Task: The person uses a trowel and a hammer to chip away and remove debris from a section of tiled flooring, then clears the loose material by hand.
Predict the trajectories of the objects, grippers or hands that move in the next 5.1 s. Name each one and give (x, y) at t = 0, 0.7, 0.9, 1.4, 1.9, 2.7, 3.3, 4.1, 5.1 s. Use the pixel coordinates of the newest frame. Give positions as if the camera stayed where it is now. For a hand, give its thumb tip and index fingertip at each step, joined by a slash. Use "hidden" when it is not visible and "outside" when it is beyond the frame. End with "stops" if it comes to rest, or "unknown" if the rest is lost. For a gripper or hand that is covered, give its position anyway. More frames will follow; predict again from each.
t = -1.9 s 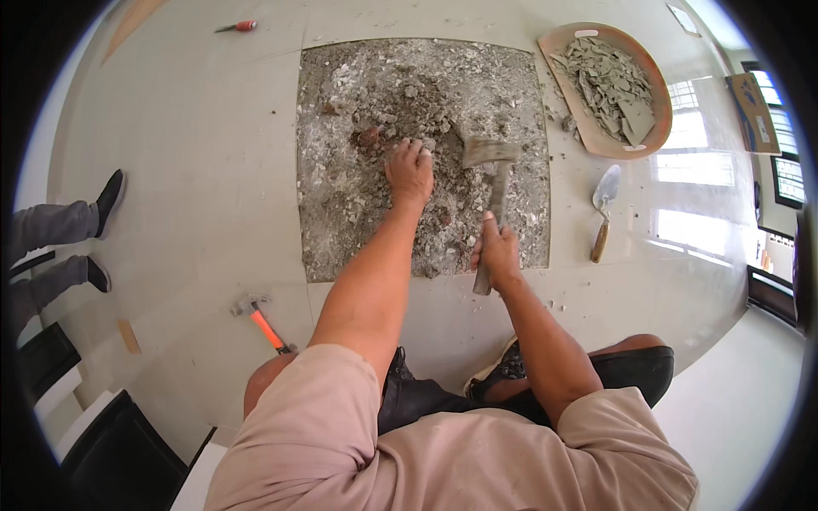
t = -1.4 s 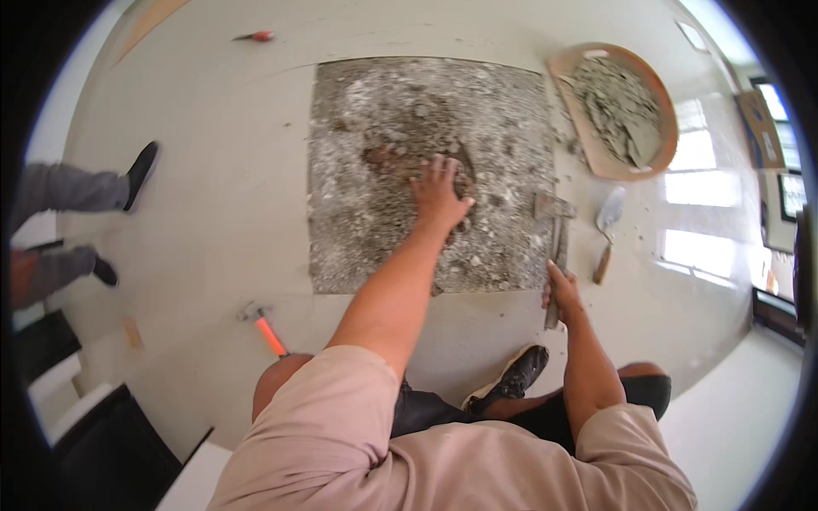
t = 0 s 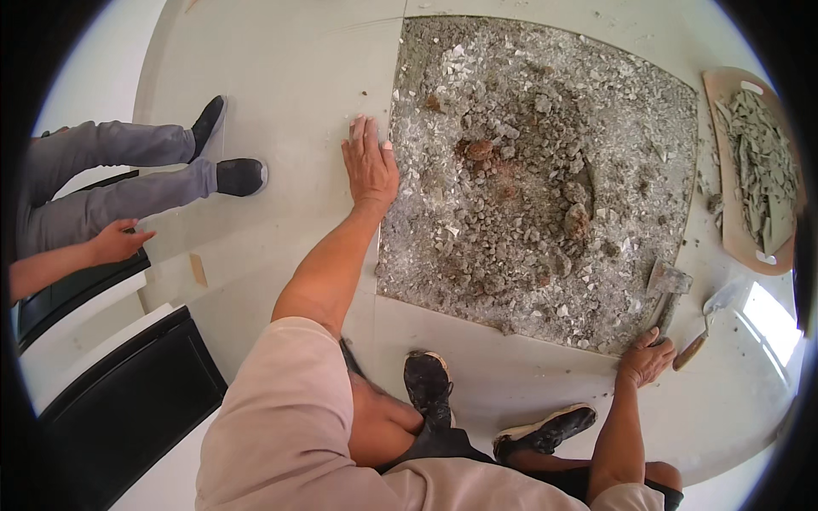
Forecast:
gray masonry hammer with wooden handle: (666, 307) (666, 306) (666, 307) (663, 301) (667, 301) (668, 305) (666, 308) (672, 316) (660, 326)
left hand: (387, 144)/(370, 118) (374, 138)/(363, 115) (375, 136)/(363, 113) (373, 175)/(363, 138) (372, 288)/(348, 225) (436, 289)/(429, 248) (470, 253)/(481, 223) (362, 220)/(356, 193) (448, 168)/(444, 138)
right hand: (654, 326)/(663, 338) (653, 325)/(662, 337) (653, 324)/(662, 337) (652, 320)/(661, 334) (659, 318)/(674, 330) (658, 318)/(669, 331) (657, 322)/(665, 335) (661, 326)/(664, 341) (695, 316)/(697, 324)

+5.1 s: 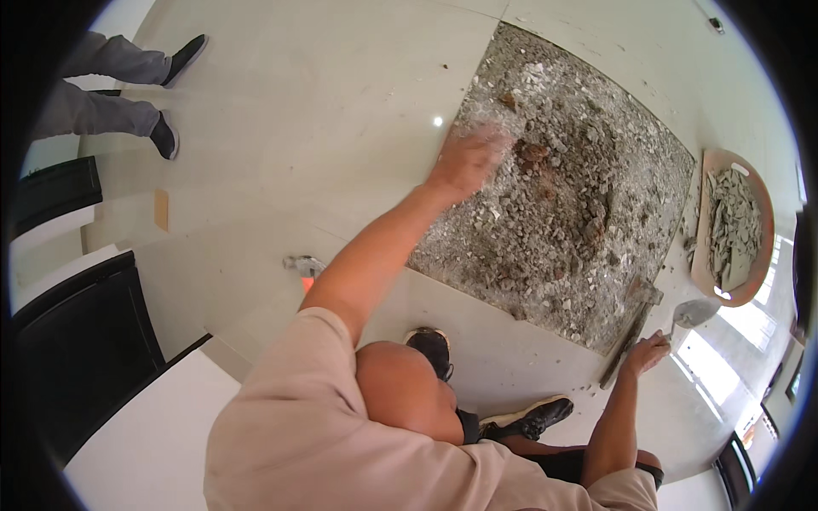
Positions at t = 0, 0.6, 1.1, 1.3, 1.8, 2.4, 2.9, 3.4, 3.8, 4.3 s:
metal trowel with wooden handle: (681, 321) (502, 135) (522, 65) (518, 56) (518, 47) (512, 41) (499, 68) (478, 117) (461, 162) (471, 137)
left hand: (501, 159)/(502, 133) (312, 130)/(294, 118) stops
right hand: (661, 330)/(660, 338) (512, 169)/(507, 175) (536, 90)/(531, 101) (533, 77)/(534, 89) (540, 63)/(544, 78) (531, 59)/(525, 79) (513, 93)/(511, 113) (490, 149)/(498, 161) (471, 197)/(480, 203) (479, 170)/(488, 174)

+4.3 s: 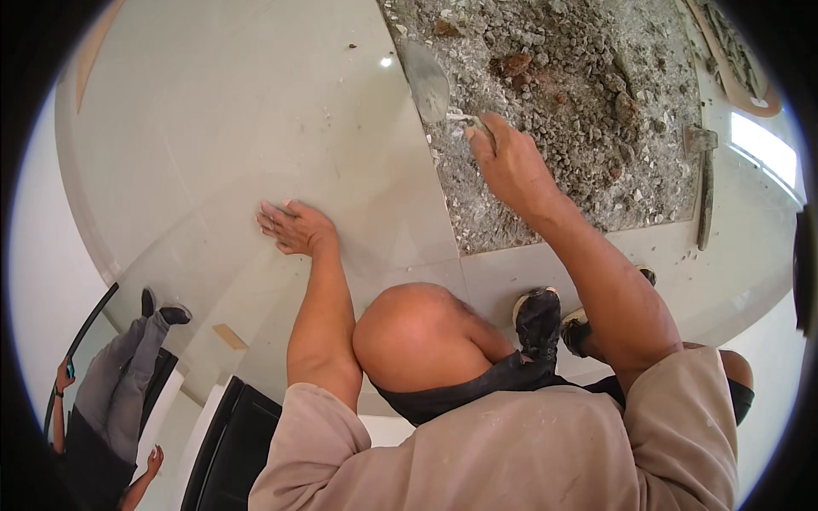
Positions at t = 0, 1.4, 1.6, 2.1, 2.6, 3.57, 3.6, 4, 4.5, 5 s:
metal trowel with wooden handle: (440, 103) (457, 140) (454, 104) (480, 186) (496, 224) (584, 201) (585, 200) (618, 136) (506, 258) (482, 219)
left hand: (287, 202)/(262, 206) (285, 205)/(260, 209) (281, 205)/(257, 208) (282, 204)/(259, 207) (285, 199)/(260, 203) (316, 209)/(299, 197) (321, 209)/(305, 196) (373, 282)/(355, 272) (404, 240)/(335, 217) (404, 248)/(333, 218)
right hand: (475, 132)/(485, 122) (502, 141)/(512, 150) (491, 73)/(513, 86) (515, 202)/(519, 209) (533, 235)/(539, 231) (597, 218)/(599, 203) (601, 217)/(601, 200) (619, 183)/(622, 176) (528, 285)/(528, 275) (489, 251)/(495, 256)

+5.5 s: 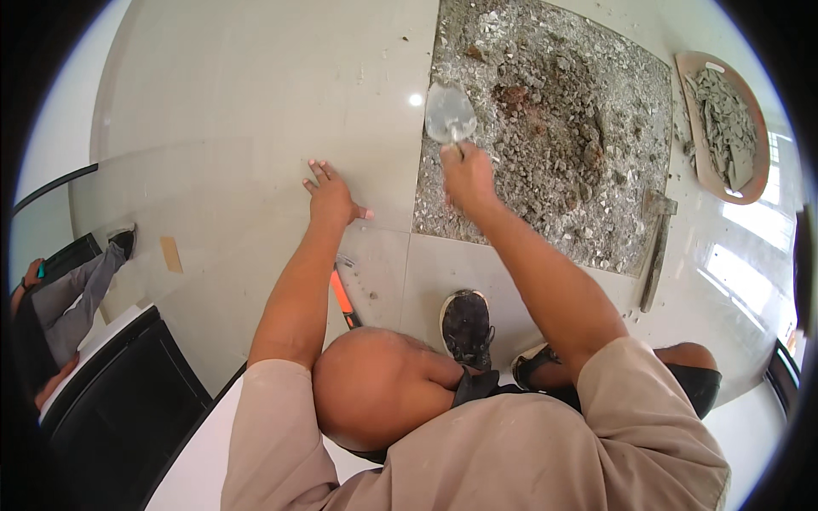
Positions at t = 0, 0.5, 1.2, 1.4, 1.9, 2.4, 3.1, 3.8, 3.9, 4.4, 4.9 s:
gray masonry hammer with wooden handle: (660, 245) (660, 245) (660, 245) (660, 245) (660, 245) (660, 245) (660, 245) (660, 245) (660, 245) (660, 245) (656, 271)
metal trowel with wooden handle: (451, 128) (491, 36) (461, 17) (463, 10) (446, 20) (569, 72) (654, 139) (651, 141) (648, 129) (636, 156) (636, 156)
left hand: (370, 216)/(322, 165) (376, 215)/(325, 165) (373, 220)/(323, 169) (372, 221)/(322, 167) (373, 220)/(321, 166) (368, 221)/(317, 168) (351, 148)/(319, 156) (484, 91)/(486, 59) (416, 79)/(407, 55) (324, 184)/(302, 174) (328, 191)/(301, 185)
right hand: (444, 148)/(447, 159) (477, 49)/(471, 58) (461, 36)/(462, 49) (462, 24)/(467, 40) (461, 35)/(447, 42) (561, 111)/(559, 114) (636, 162)/(644, 170) (630, 184)/(634, 191) (625, 163)/(630, 168) (648, 194)/(664, 194) (662, 233)/(681, 203)

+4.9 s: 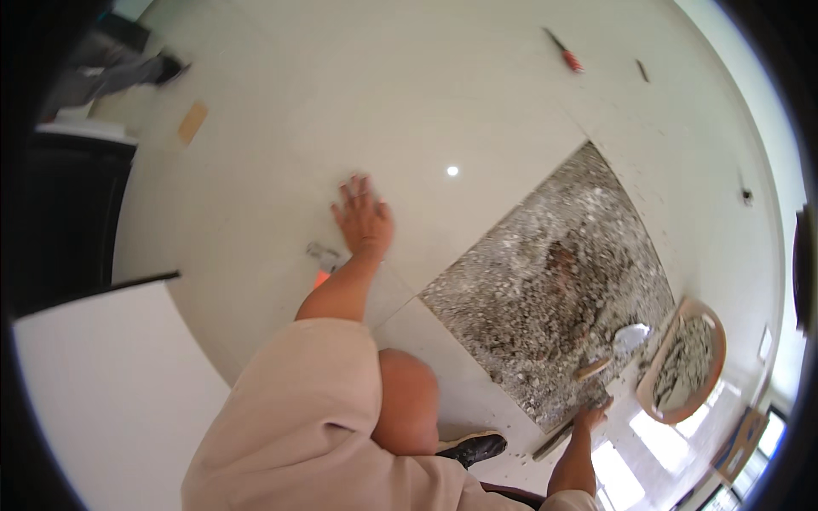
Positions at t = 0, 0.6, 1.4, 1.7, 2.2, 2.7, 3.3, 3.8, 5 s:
gray masonry hammer with wooden handle: (562, 436) (575, 432) (562, 83) (523, 83) (457, 67) (498, 35) (515, 60) (497, 104) (610, 346)
left hand: (380, 201)/(363, 176) (394, 202)/(378, 173) (373, 205)/(345, 188) stops
right hand: (584, 411)/(613, 398) (598, 412)/(607, 406) (608, 89)/(622, 85) (568, 86)/(580, 75) (508, 65)/(522, 56) (528, 26)/(547, 26) (561, 57)/(567, 48) (547, 118)/(557, 108) (615, 332)/(613, 329)

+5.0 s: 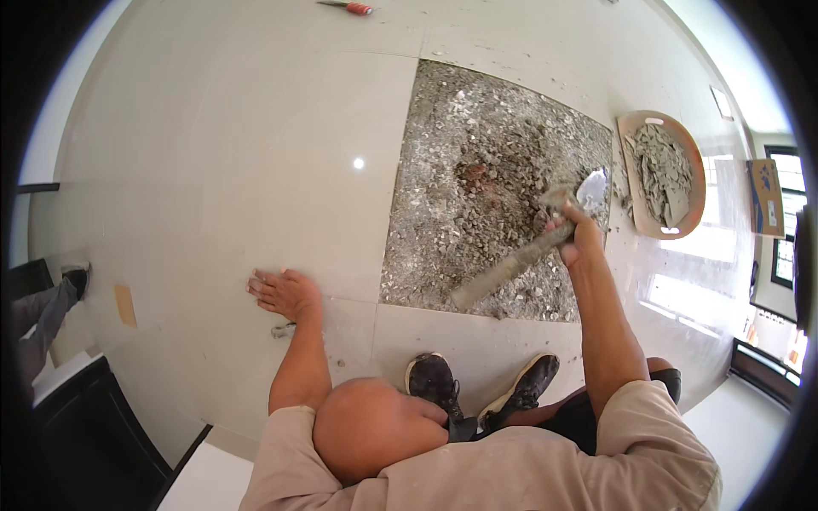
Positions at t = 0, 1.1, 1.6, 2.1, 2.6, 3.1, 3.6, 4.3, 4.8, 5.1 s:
gray masonry hammer with wooden handle: (530, 252) (617, 294) (609, 324) (604, 316) (590, 333) stops
metal trowel with wooden handle: (592, 192) (592, 192) (592, 192) (592, 192) (592, 192) (524, 218) (429, 303) (444, 278) (425, 278) (420, 278)
left hand: (282, 271)/(253, 274) (313, 283)/(258, 277) (335, 291)/(297, 282) (354, 288)/(331, 262) (333, 301)/(285, 269) (338, 298)/(289, 267) (341, 293)/(292, 262) unknown
right hand: (565, 202)/(562, 200) (610, 294)/(618, 281) (609, 299)/(618, 292) (612, 284)/(617, 283) (577, 231)/(587, 226) (535, 246)/(535, 245) (457, 324)/(454, 303) (466, 302)/(465, 294) (439, 299)/(442, 280) (428, 296)/(430, 306)

